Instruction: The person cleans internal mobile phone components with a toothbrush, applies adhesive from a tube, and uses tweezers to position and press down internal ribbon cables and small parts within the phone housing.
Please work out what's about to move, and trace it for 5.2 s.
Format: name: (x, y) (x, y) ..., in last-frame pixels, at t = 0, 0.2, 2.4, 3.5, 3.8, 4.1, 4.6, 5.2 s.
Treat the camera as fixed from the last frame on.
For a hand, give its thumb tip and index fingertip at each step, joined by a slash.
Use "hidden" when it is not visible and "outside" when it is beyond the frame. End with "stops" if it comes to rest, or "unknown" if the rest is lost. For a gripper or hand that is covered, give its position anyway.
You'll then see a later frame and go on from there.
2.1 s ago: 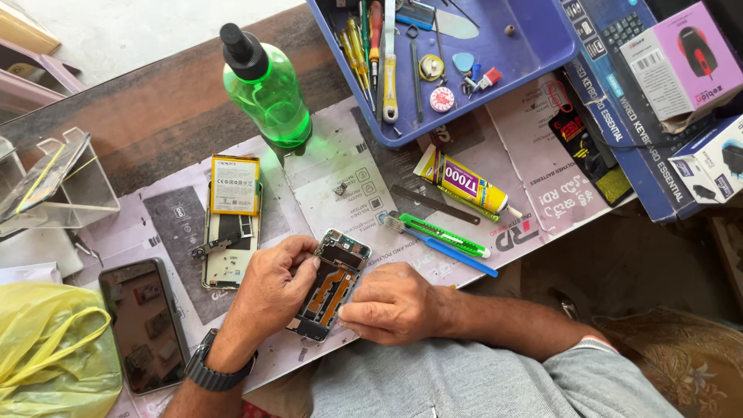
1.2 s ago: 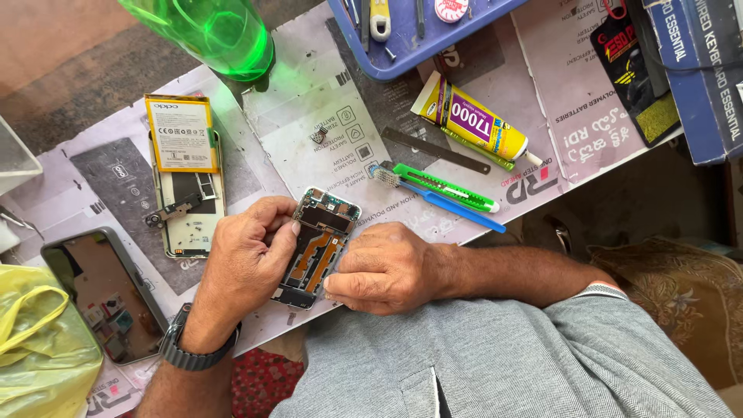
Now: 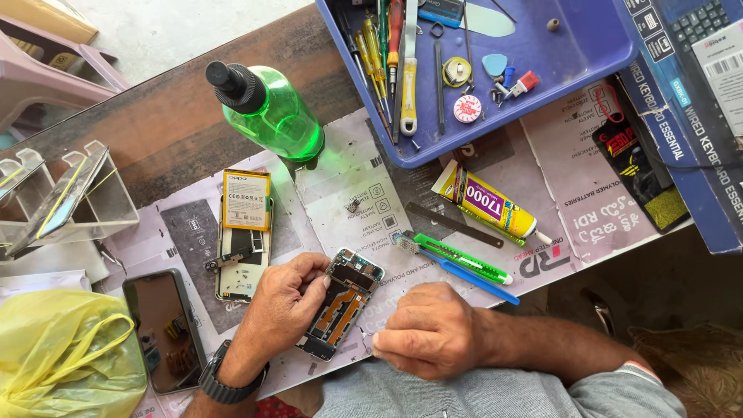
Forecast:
opened phone with orange ribbon cables: (340, 304) (341, 307) (339, 322) (327, 321) (325, 317) (330, 317) (329, 325) (333, 323)
metal tweezers: (439, 86) (439, 86) hidden (385, 282) (390, 267) (395, 248) (387, 237) (368, 238)
left hand: (325, 280)/(333, 270) (325, 282)/(333, 274) (323, 295)/(329, 287) (314, 294)/(321, 286) (310, 299)/(323, 285) (317, 305)/(321, 295) (318, 301)/(318, 302) (321, 299)/(322, 299)
right hand: (377, 353)/(378, 339) (372, 346)/(371, 335) (462, 230)/(468, 216) (381, 295)/(387, 268) (385, 277)/(398, 252) (388, 264)/(400, 240) (379, 247)/(389, 230) (361, 240)/(370, 227)

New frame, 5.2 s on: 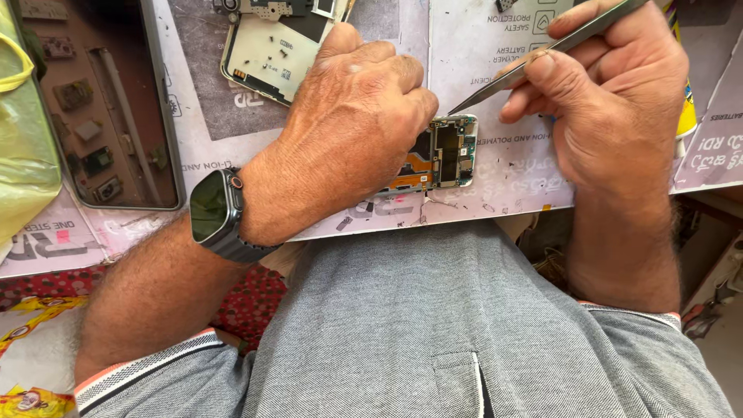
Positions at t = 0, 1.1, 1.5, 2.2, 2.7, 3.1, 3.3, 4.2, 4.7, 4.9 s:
metal tweezers: (548, 55) (531, 53) (530, 54) (527, 58) (529, 58) (543, 63) (547, 66) (545, 66) (572, 122) (561, 191)
left hand: (410, 118)/(411, 117) (413, 119)/(415, 113) (412, 118)/(413, 113) (419, 118)/(412, 118) (415, 116)/(414, 118) (418, 118)/(417, 121) (413, 116)/(414, 112) (413, 115)/(414, 108) (418, 114)/(425, 109) (416, 122)/(424, 108)
right hand: (537, 51)/(558, 36) (520, 54)/(540, 24) (516, 52)/(537, 25) (510, 59)/(536, 36) (511, 59)/(538, 37) (524, 69)/(552, 44) (527, 73)/(554, 49) (519, 73)/(548, 51) (546, 123)/(591, 94) (521, 188)/(581, 167)

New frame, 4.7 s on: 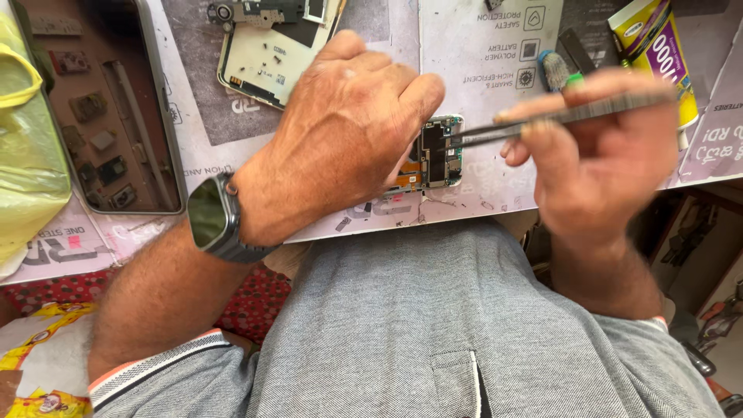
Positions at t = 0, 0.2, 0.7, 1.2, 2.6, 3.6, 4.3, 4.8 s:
metal tweezers: (563, 117) (553, 187) (513, 181) (507, 180) (532, 201) (536, 98) (531, 93) (531, 92)
left hand: (411, 113)/(417, 107) (409, 121)/(416, 107) (413, 123)/(418, 90) (411, 119)/(416, 93) (414, 111)/(433, 75) stops
right hand: (538, 119)/(581, 89) (514, 184)/(572, 162) (484, 174)/(524, 165) (477, 172)/(518, 161) (500, 201)/(545, 181) (519, 101)/(548, 87) (515, 94)/(537, 87) (515, 95)/(538, 87)

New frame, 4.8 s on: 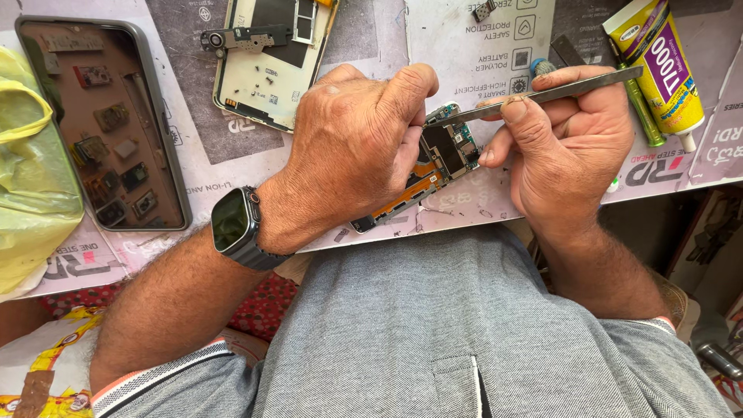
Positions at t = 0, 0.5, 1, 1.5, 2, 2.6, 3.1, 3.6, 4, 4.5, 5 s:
opened phone with orange ribbon cables: (420, 171) (427, 171) (423, 172) (423, 171) (424, 173) (429, 167) (432, 167) (426, 168) (419, 171) (420, 173) (454, 250)
metal tweezers: (534, 99) (547, 126) (508, 184) (508, 179) (512, 175) (527, 169) (581, 193) (497, 153) hidden hidden hidden
left hand: (414, 120)/(430, 93) (418, 119)/(427, 95) (414, 121)/(425, 96) (414, 121)/(425, 96) (409, 129)/(426, 93) (412, 125)/(426, 91) (410, 127)/(426, 93) (408, 125)/(425, 92) (408, 124)/(421, 81) (408, 124)/(423, 75) (438, 216)/(438, 192)
right hand: (518, 102)/(542, 94) (531, 127)/(563, 107) (488, 181)/(520, 170) (487, 177)/(520, 167) (494, 174)/(522, 162) (510, 172)/(551, 157) (531, 182)/(581, 160) (494, 150)/(531, 103) (437, 150)/(443, 118) (436, 149)/(439, 122) (456, 227)/(451, 209)

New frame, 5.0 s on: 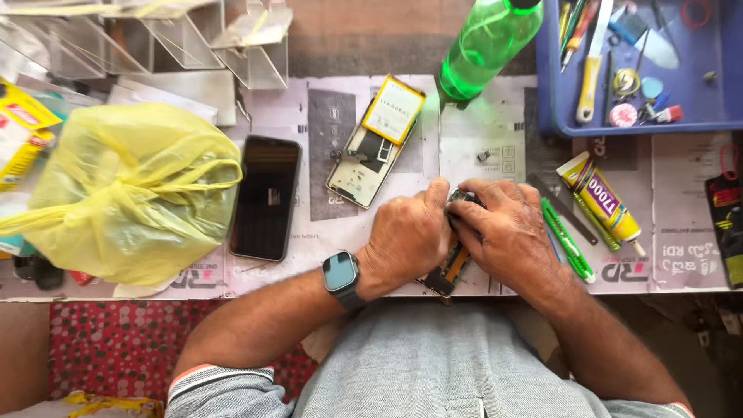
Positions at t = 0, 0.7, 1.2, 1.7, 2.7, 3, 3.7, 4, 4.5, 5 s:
opened phone with orange ribbon cables: (454, 246) (436, 153) stops
left hand: (439, 214)/(440, 190) (410, 98)/(423, 59) (409, 108)/(424, 59) (410, 110)/(424, 58) (414, 112)/(426, 61) (415, 108)/(426, 60) (413, 104)/(416, 52) (415, 107)/(417, 55) stops
right hand: (456, 224)/(452, 206) (445, 131)/(442, 113) (440, 140)/(433, 118) (439, 143)/(433, 121) (437, 142)/(430, 117) (440, 143)/(429, 114) (444, 144)/(431, 114) (443, 145)/(433, 119) (441, 142)/(436, 119) (442, 144)/(440, 119)

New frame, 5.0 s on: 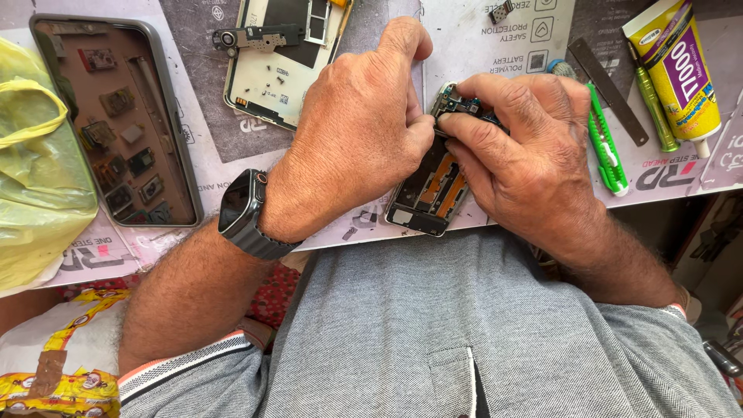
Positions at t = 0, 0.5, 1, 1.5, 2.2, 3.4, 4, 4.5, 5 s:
opened phone with orange ribbon cables: (440, 163) (442, 163) (444, 165) (463, 171) (452, 170) stops
metal tweezers: hidden hidden hidden (525, 168) (652, 216) (534, 164) stops
left hand: (419, 106)/(423, 52) (420, 108)/(420, 68) (419, 111)/(421, 74) (433, 114)/(435, 82) (423, 109)/(427, 81) stops
right hand: (450, 146)/(448, 120) (450, 148)/(458, 127) (457, 153)/(468, 133) (526, 200)/(554, 175) (599, 256)/(604, 174) (486, 157)/(511, 141) (489, 153)/(514, 137) stops

